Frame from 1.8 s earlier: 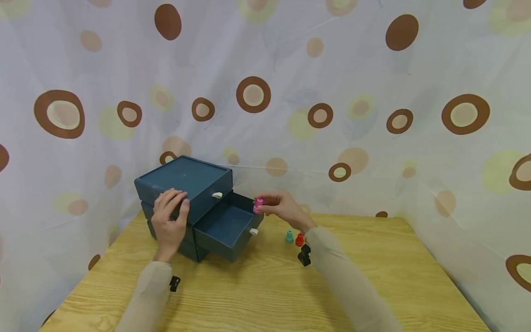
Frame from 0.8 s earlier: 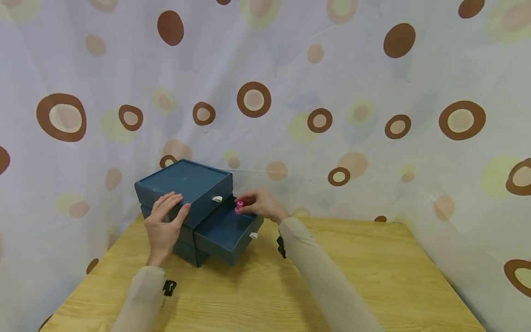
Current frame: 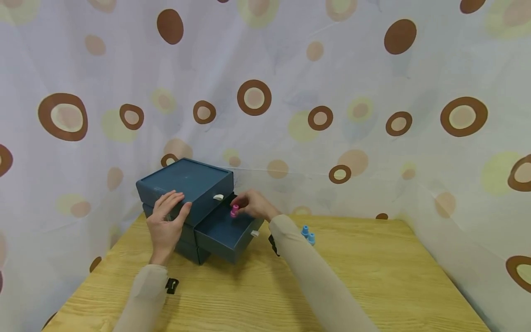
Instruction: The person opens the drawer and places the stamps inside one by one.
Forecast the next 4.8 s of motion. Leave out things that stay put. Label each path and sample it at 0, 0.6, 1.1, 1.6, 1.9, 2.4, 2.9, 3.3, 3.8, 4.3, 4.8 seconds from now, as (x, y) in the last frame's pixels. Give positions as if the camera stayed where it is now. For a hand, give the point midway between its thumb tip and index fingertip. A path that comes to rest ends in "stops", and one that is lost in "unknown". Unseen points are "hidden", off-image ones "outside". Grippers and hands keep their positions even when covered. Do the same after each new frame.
right hand: (240, 208) (240, 210) (242, 206) (249, 204) (253, 206) (268, 212) (277, 220) (288, 224) (304, 225) (316, 225) (319, 227)

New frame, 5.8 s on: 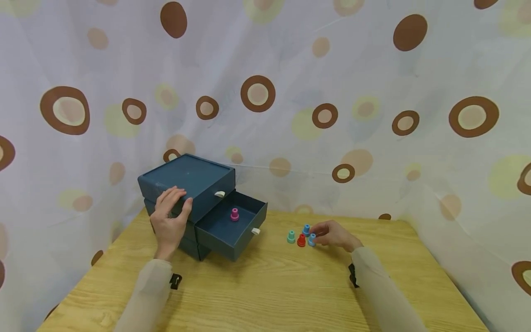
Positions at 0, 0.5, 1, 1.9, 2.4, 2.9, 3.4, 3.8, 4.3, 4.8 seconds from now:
light blue stamp: (312, 240) (313, 241) (313, 239) (306, 227) (295, 224) (285, 220) (278, 216) (272, 213) (262, 211) (257, 207)
right hand: (315, 234) (315, 237) (315, 235) (307, 222) (298, 220) (289, 217) (281, 212) (275, 208) (267, 206) (262, 203)

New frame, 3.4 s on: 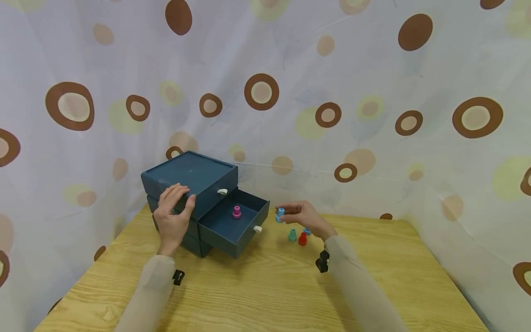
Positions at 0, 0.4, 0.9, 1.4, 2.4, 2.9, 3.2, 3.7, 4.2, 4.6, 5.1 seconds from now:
light blue stamp: (280, 215) (274, 211) (264, 209) (259, 206) (244, 204) (237, 207) (233, 208) (230, 211) (231, 218) stops
right hand: (284, 211) (277, 206) (269, 205) (265, 201) (248, 202) (243, 204) (239, 206) (237, 209) (237, 214) (237, 213) (239, 207)

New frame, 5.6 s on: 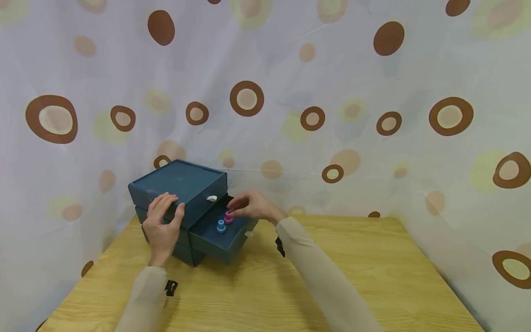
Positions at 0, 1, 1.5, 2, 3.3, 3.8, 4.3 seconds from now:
right hand: (238, 210) (266, 215) (277, 225) (289, 229) (299, 241) (299, 242) (296, 238)

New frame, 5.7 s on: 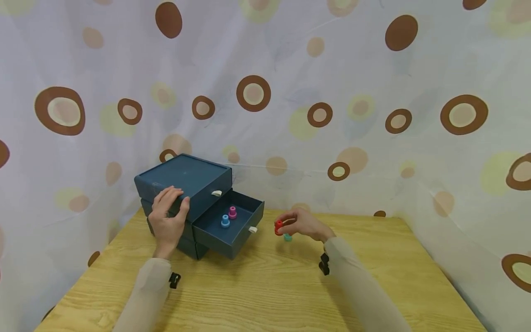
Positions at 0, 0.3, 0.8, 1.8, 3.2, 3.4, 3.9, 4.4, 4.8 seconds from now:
red stamp: (279, 228) (275, 226) (264, 223) (250, 212) (225, 209) (222, 210) (220, 215) (220, 223) (219, 227)
right hand: (282, 225) (279, 223) (269, 221) (255, 210) (230, 208) (228, 208) (226, 213) (225, 221) (225, 225)

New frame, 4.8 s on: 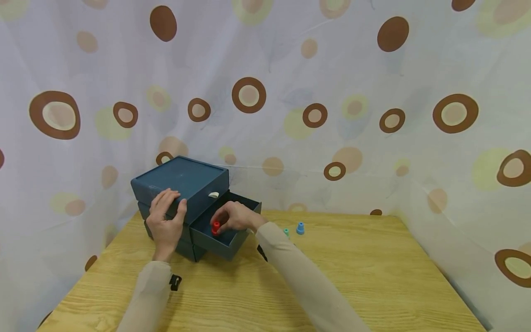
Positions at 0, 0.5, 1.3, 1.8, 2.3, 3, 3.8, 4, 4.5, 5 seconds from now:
dark blue drawer with white pull tab: (226, 227) (226, 227) (226, 227) (226, 227) (226, 227) (225, 226) (219, 224) (218, 223) (215, 223) (213, 223)
right hand: (222, 227) (221, 221) (238, 213) (246, 213) (253, 219) (255, 229) (243, 224) (241, 223) (235, 221) (231, 218)

